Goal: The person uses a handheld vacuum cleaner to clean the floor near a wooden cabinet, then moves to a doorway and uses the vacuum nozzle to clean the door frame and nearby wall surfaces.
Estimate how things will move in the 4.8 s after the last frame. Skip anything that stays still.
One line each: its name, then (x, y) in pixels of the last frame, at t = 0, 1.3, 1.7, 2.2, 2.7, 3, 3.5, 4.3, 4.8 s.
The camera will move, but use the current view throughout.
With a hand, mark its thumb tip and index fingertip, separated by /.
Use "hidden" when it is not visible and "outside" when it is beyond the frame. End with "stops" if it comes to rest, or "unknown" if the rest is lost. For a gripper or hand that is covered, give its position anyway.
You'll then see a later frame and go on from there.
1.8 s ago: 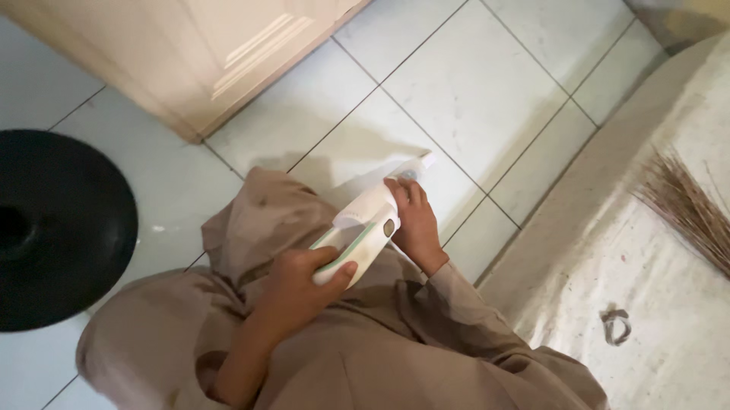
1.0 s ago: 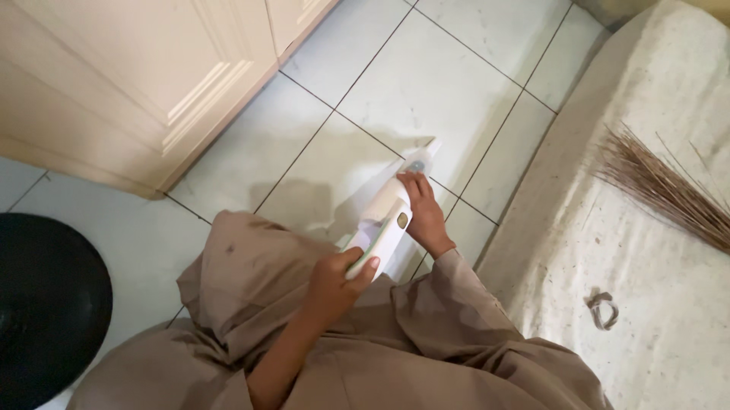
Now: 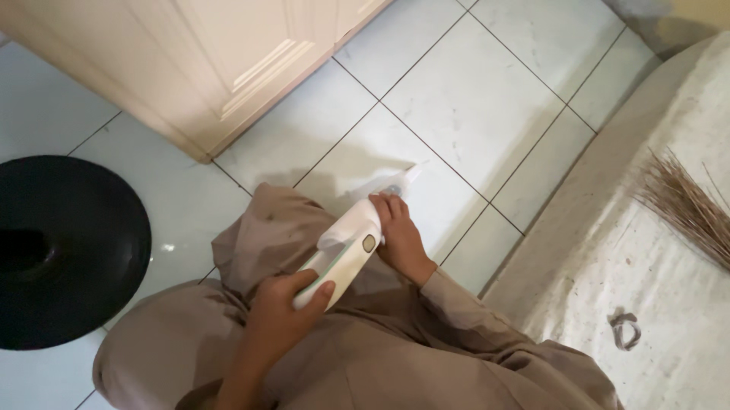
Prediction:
white and green handheld vacuum cleaner: (358, 229) (347, 226) (377, 206) (411, 188) (421, 174) (418, 175) (384, 187) (319, 225) (311, 227)
left hand: (333, 284)/(321, 285) (337, 290)/(317, 285) (369, 262)/(349, 252) (409, 240)/(385, 241) (420, 224)/(399, 231) (417, 230)/(394, 235) (382, 243)/(366, 247) (308, 289)/(294, 291) (300, 286)/(288, 284)
right hand: (371, 236)/(370, 194) (363, 238)/(360, 192) (395, 217)/(390, 176) (414, 193)/(421, 160) (422, 180)/(433, 148) (418, 184)/(432, 150) (389, 193)/(399, 157) (340, 232)/(335, 188) (330, 241)/(326, 192)

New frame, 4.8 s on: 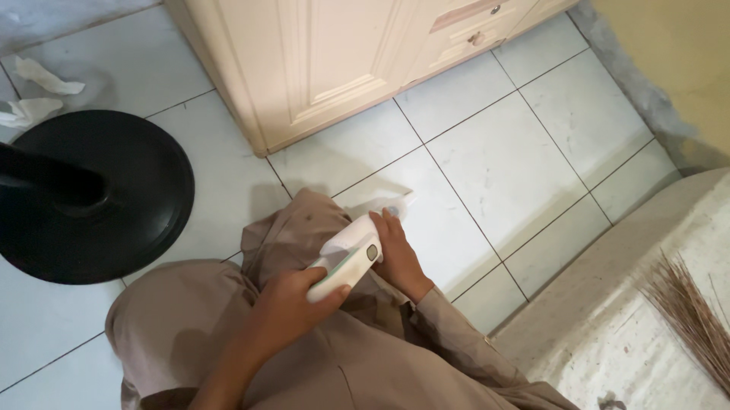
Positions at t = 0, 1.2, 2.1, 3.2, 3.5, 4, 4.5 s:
white and green handheld vacuum cleaner: (357, 239) (420, 216) (409, 218) (335, 243) (335, 246) (362, 232) (397, 215)
left hand: (346, 288)/(330, 284) (417, 262)/(401, 261) (401, 268)/(386, 269) (327, 299)/(308, 294) (334, 318)/(311, 297) (361, 296)/(339, 281) (400, 278)/(379, 271)
right hand: (363, 258)/(373, 212) (412, 233)/(430, 195) (406, 233)/(422, 196) (346, 262)/(353, 214) (345, 256)/(352, 214) (369, 240)/(375, 204) (403, 221)/(409, 187)

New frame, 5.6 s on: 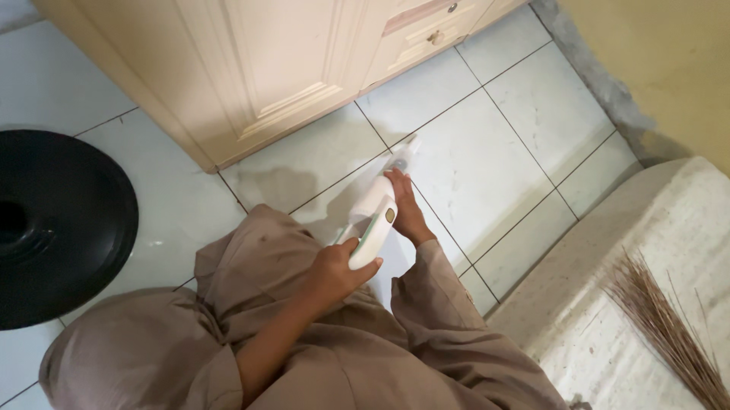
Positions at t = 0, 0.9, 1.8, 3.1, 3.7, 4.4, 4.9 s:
white and green handheld vacuum cleaner: (378, 199) (323, 223) (340, 219) (331, 263) (348, 268) (384, 265) (404, 270)
left hand: (380, 261)/(361, 259) (320, 286)/(310, 282) (338, 283)/(321, 281) (308, 318)/(302, 295) (322, 324)/(312, 290) (353, 310)/(345, 289) (377, 306)/(369, 287)
right hand: (377, 206)/(385, 173) (336, 238)/(334, 193) (348, 226)/(354, 190) (343, 282)/(354, 235) (353, 288)/(366, 241) (385, 285)/(405, 244) (401, 288)/(425, 253)

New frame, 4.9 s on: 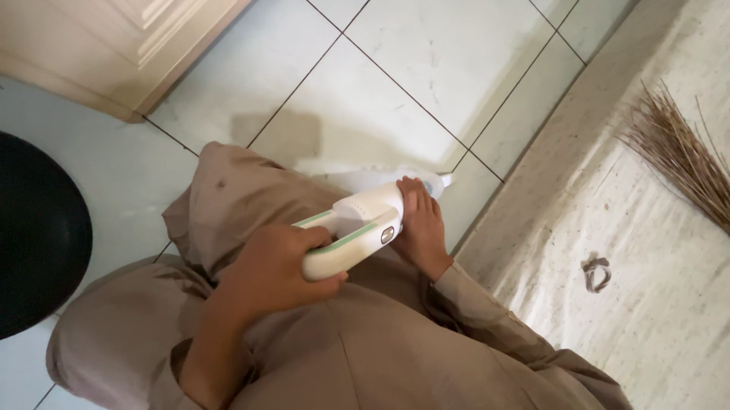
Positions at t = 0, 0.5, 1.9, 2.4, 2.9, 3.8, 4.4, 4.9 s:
white and green handheld vacuum cleaner: (374, 213) (373, 216) (350, 221) (338, 222) (357, 204) (289, 219) (283, 204) (328, 159)
left hand: (341, 278)/(328, 255) (338, 277)/(329, 251) (328, 288)/(302, 259) (315, 296)/(287, 273) (339, 274)/(314, 252) (290, 314)/(251, 300) (285, 290)/(250, 285) (350, 239)/(319, 216)
right hand: (380, 224)/(400, 180) (379, 232)/(399, 187) (360, 231)/(373, 182) (354, 229)/(357, 181) (367, 219)/(373, 165) (306, 222)/(299, 171) (305, 214)/(293, 154) (342, 265)/(337, 199)

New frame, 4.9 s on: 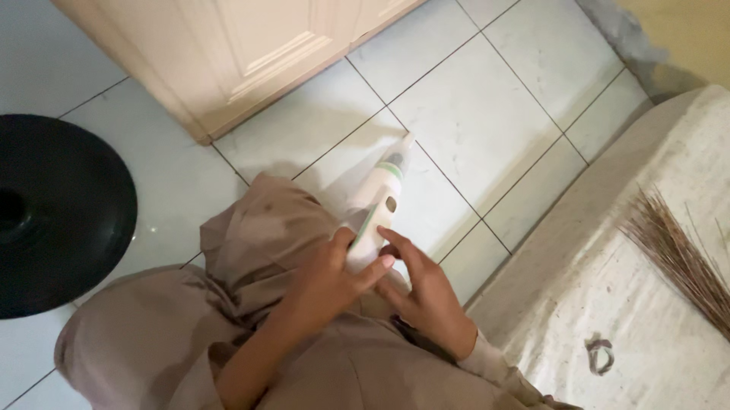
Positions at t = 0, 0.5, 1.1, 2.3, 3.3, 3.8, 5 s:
white and green handheld vacuum cleaner: (378, 198) (415, 179) (443, 139) (448, 96) (453, 194) (444, 164) (414, 173)
left hand: (387, 263)/(359, 245) (415, 239)/(417, 230) (369, 223)/(374, 199) (334, 221)/(339, 201) (347, 219)/(355, 200) (341, 220)/(348, 201) (356, 226)/(356, 212)
right hand: (376, 285)/(381, 229) (393, 261)/(432, 214) (457, 179)/(468, 164) (498, 112)/(499, 103) (512, 243)/(508, 223) (493, 204)/(492, 187) (482, 200)/(478, 179)

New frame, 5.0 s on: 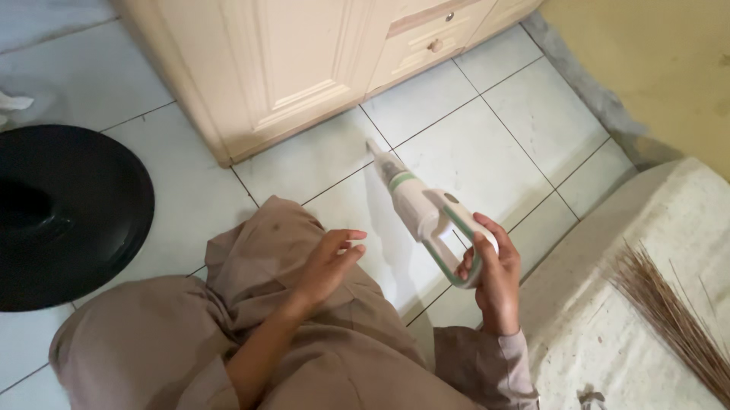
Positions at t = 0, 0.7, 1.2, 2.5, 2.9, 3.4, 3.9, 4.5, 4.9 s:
white and green handheld vacuum cleaner: (417, 206) (304, 257) (143, 339) outside outside outside outside outside outside
left hand: (361, 249)/(363, 237) (265, 238)/(288, 234) (102, 346)/(139, 312) outside outside outside outside outside outside
right hand: (477, 234)/(475, 216) (387, 292)/(373, 260) (157, 335)/(137, 317) outside outside outside outside outside outside

